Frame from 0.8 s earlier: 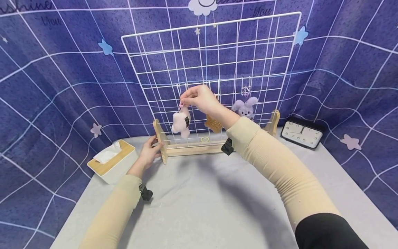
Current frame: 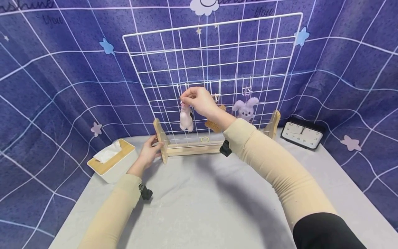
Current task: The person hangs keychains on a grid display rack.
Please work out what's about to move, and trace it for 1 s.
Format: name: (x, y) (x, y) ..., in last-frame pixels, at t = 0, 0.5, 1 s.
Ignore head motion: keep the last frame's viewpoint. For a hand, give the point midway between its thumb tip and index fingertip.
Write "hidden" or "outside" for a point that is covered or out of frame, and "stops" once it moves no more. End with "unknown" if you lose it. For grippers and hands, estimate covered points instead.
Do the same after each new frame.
right hand: (177, 99) (179, 100) (184, 106)

